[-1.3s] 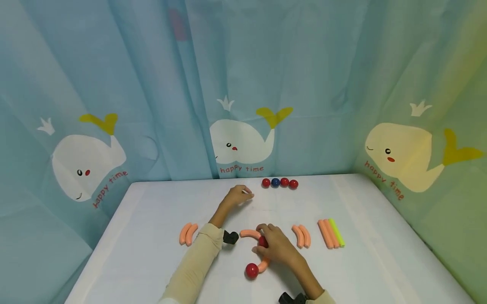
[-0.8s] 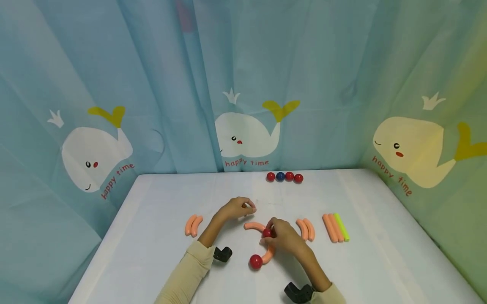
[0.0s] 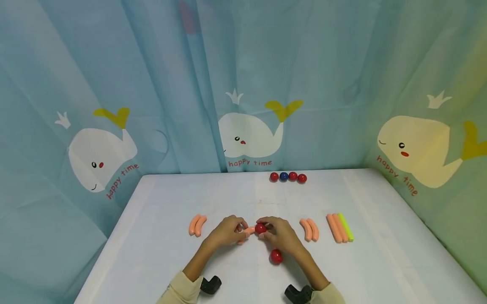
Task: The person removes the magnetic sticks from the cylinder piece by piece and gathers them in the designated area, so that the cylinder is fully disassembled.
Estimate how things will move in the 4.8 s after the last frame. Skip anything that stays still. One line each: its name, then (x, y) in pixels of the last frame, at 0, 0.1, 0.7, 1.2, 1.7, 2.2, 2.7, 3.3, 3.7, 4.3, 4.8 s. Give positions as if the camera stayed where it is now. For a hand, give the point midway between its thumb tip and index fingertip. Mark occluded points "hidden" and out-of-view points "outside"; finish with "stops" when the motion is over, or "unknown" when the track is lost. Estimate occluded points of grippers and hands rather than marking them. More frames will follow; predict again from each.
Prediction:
curved peach magnetic stick: (247, 232) (247, 232) (247, 232) (247, 232) (247, 232) (245, 233) (239, 226) (193, 211) (186, 222) stops
left hand: (258, 233) (258, 233) (259, 233) (258, 234) (258, 233) (257, 234) (249, 226) (206, 209) (197, 218) (199, 217) (200, 216)

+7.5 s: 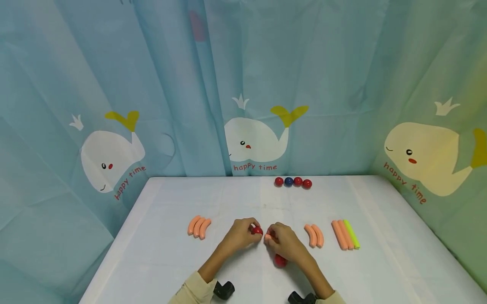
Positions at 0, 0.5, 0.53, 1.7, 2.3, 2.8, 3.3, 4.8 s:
red magnetic ball: (257, 231) (253, 223) (253, 223) (266, 184) stops
curved peach magnetic stick: (269, 238) (270, 238) (270, 238) (270, 239) (269, 238) (269, 238) (270, 238) (271, 228)
red magnetic ball: (281, 260) (281, 261) (281, 261) (279, 261) (279, 261) (279, 261) (279, 261) (261, 240)
left hand: (268, 233) (266, 224) (266, 222) (277, 183) (279, 182) (278, 182) (277, 182) (266, 214)
right hand: (276, 238) (276, 239) (276, 239) (276, 239) (276, 240) (276, 239) (276, 239) (285, 225)

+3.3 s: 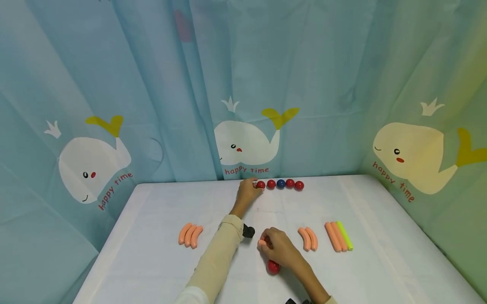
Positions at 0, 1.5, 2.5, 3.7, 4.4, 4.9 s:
curved peach magnetic stick: (263, 243) (265, 232) (263, 235) stops
red magnetic ball: (273, 267) (255, 246) (251, 239) (244, 235) (246, 215) (247, 191)
left hand: (269, 184) (259, 218) (263, 240) (257, 236) (259, 215) (258, 191)
right hand: (270, 244) (279, 228) (271, 235) stops

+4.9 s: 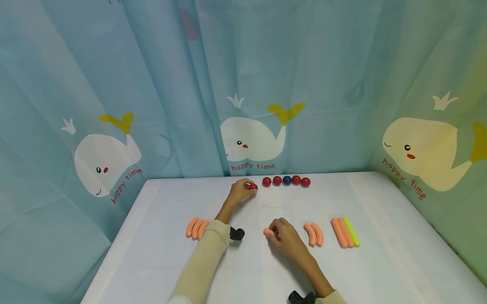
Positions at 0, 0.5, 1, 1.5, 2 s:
curved peach magnetic stick: (269, 232) (271, 232) (270, 232) (270, 232) (283, 227)
right hand: (277, 233) (278, 234) (278, 233) (277, 231) (291, 228)

